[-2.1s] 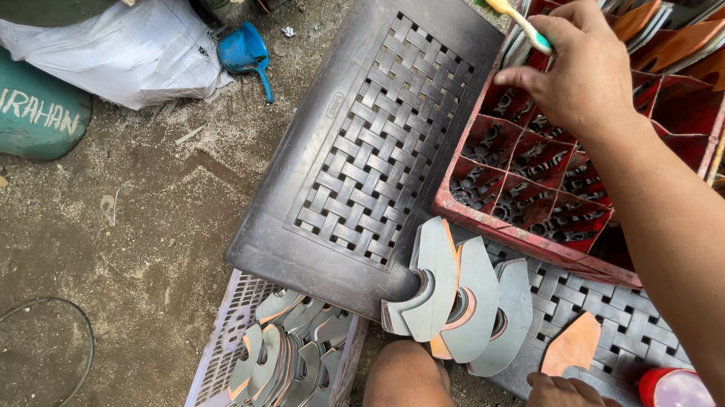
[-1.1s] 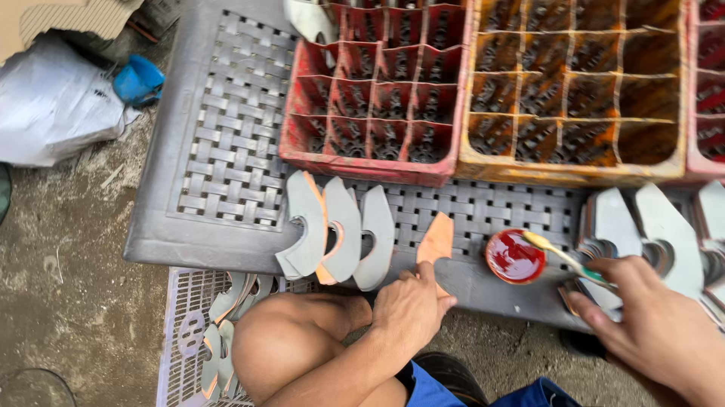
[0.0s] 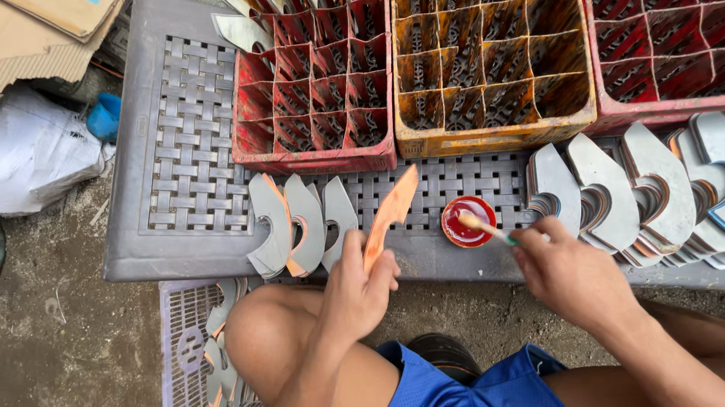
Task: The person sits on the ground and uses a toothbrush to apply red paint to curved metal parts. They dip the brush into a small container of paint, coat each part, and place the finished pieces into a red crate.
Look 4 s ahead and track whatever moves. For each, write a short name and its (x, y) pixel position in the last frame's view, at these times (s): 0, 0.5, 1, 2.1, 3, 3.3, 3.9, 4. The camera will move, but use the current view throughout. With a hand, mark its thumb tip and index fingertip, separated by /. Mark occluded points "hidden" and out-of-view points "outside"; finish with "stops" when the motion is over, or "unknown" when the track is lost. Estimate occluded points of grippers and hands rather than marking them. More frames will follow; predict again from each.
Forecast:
green and white toothbrush: (492, 230) (477, 265) (539, 273) (486, 201) (522, 189) (544, 165) (493, 201) (479, 236)
orange curved piece: (387, 215) (390, 195) (381, 193) (439, 201) (436, 196) (433, 198) stops
left hand: (386, 254)/(375, 256) (392, 227)/(380, 229) (380, 226)/(379, 221) (427, 245)/(438, 232) (423, 246)/(431, 233) (417, 246)/(425, 237) stops
right hand: (512, 255)/(517, 238) (505, 285)/(502, 264) (572, 283)/(541, 270) (501, 234)/(500, 206) (527, 213)/(532, 181) (550, 191)/(554, 162) (530, 241)/(517, 208) (515, 263)/(496, 229)

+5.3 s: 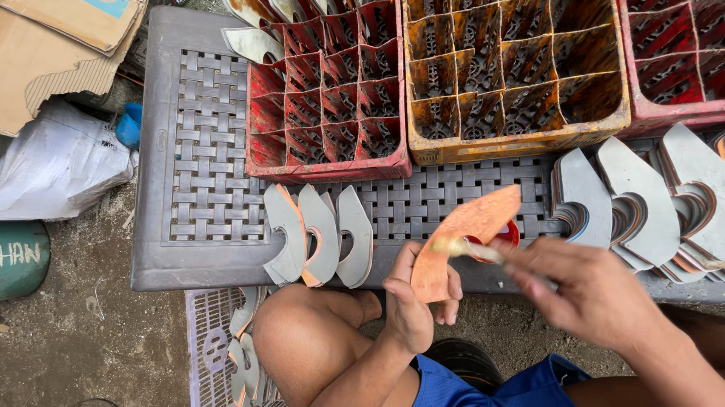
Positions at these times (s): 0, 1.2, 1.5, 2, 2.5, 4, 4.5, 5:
green and white toothbrush: (485, 253) (592, 171) (549, 211) (533, 219) (570, 187) (569, 214) (509, 253) (508, 262)
orange curved piece: (453, 230) (443, 208) (471, 227) (479, 231) (478, 234) (483, 234) (470, 228) (467, 228)
left hand: (387, 286)/(440, 264) (427, 265)/(448, 246) (469, 277)/(432, 257) (468, 281)/(441, 262) (464, 284)/(439, 263) (467, 288)/(443, 264) (470, 289)/(434, 254) (440, 264)/(408, 224)
right hand: (518, 283)/(491, 251) (603, 210)/(612, 162) (584, 225)/(584, 200) (562, 237)/(563, 220) (592, 200)/(604, 181) (596, 216)/(595, 196) (546, 275)/(543, 248) (533, 286)/(530, 262)

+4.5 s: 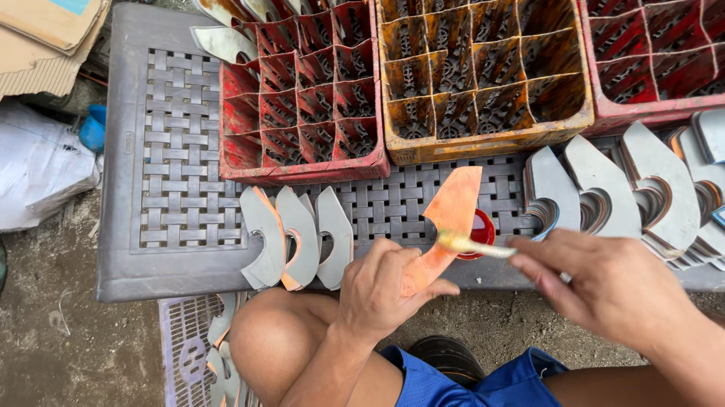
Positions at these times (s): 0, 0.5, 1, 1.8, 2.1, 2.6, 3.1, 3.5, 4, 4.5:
green and white toothbrush: (489, 250) (489, 259) (468, 260) (480, 289) (511, 246) (482, 238) (489, 254) (485, 273) (654, 228) (517, 251)
orange curved piece: (451, 226) (448, 227) (448, 227) (469, 262) (464, 245) (366, 235) (381, 236) (391, 237) (426, 266) (447, 303)
left hand: (452, 287)/(415, 254) (422, 264)/(389, 224) (418, 266)/(391, 223) (456, 310)/(415, 222) (492, 322)/(470, 240) (388, 255)/(382, 228) (407, 257)/(402, 230) (415, 261)/(410, 235) (426, 298)/(447, 272) (443, 345)/(467, 320)
right hand: (525, 270)/(522, 244) (513, 282)/(510, 258) (496, 279)/(494, 249) (495, 311)/(496, 278) (458, 301)/(484, 255) (509, 264)/(511, 244) (515, 279)/(520, 256) (509, 294)/(509, 285) (662, 265)/(645, 242) (520, 263)/(517, 242)

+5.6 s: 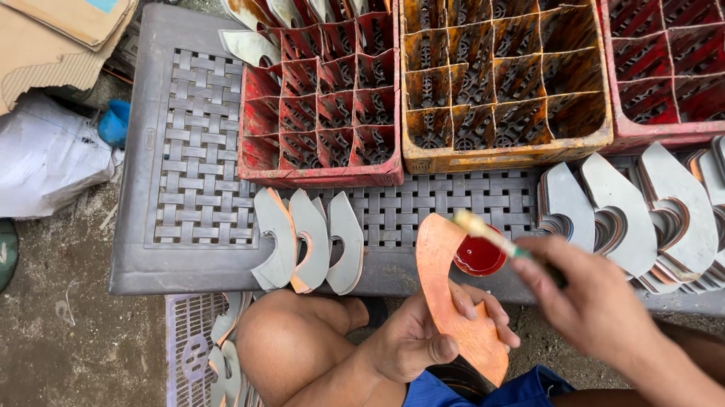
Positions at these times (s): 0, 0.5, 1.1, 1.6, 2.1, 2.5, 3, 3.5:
green and white toothbrush: (504, 244) (481, 239) (494, 255) (498, 247) (511, 219) (513, 207) (494, 236) (567, 180)
orange curved piece: (447, 300) (443, 253) (454, 261) (454, 267) (443, 247) (448, 250) (451, 257) (441, 247)
left hand: (452, 347)/(470, 319) (420, 287)/(418, 251) (414, 289)/(420, 258) (410, 290)/(425, 260) (420, 286)/(417, 251) stops
right hand: (516, 262)/(514, 243) (511, 261)/(517, 240) (525, 267)/(525, 246) (526, 254)/(525, 232) (536, 245)/(540, 225) (528, 233)/(531, 214) (522, 252)/(522, 230) (556, 218)/(576, 173)

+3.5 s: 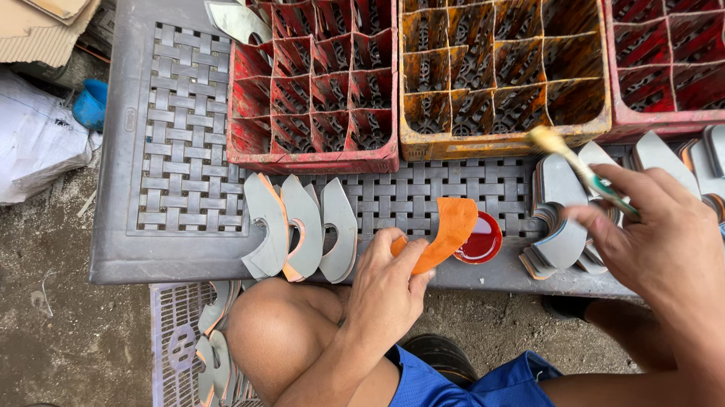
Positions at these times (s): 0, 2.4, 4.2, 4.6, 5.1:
green and white toothbrush: (583, 172) (329, 59) hidden (547, 185) (487, 205)
orange curved piece: (446, 237) (255, 25) stops
stack of grey curved pieces: (342, 226) (342, 226) (380, 225) (422, 236) (423, 228)
pale pink curved piece: hidden hidden hidden (454, 223) (438, 244)
left hand: (430, 276)/(425, 242) (382, 306)/(397, 288) (379, 259)/(364, 225) (411, 256)/(419, 243) (417, 259)/(404, 241)
right hand: (569, 211)/(593, 165) (321, 78)/(329, 21) unknown

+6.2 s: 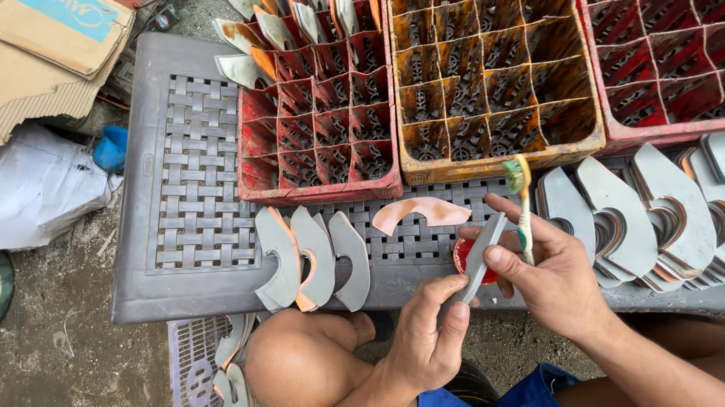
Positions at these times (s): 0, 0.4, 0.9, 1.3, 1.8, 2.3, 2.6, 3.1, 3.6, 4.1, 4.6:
green and white toothbrush: (524, 213) (538, 206) (550, 187) (515, 251) (517, 251) (492, 291) (490, 303) (559, 293) (493, 234) (497, 214) (527, 201)
stack of grey curved pieces: (481, 256) (496, 257) (490, 253) (362, 221) (399, 227) (410, 230) (411, 230) (404, 226) (438, 243) stops
left hand: (463, 307)/(463, 280) (477, 304)/(472, 273) (471, 290)/(453, 288) (360, 271)/(377, 271) (394, 271)/(404, 282) (404, 272)/(411, 285) (404, 271)/(412, 286) (390, 270)/(408, 282) (394, 271)/(443, 287) (388, 273)/(439, 290) (385, 273)/(434, 291)
right hand: (490, 248)/(489, 199) (505, 238)/(494, 207) (526, 215)/(515, 189) (535, 279)/(534, 245) (543, 291)/(530, 256) (522, 321)/(508, 286) (515, 323)/(502, 292) (602, 307)/(569, 290) (518, 268)/(514, 237) (513, 252)/(508, 222) (538, 229)/(535, 196)

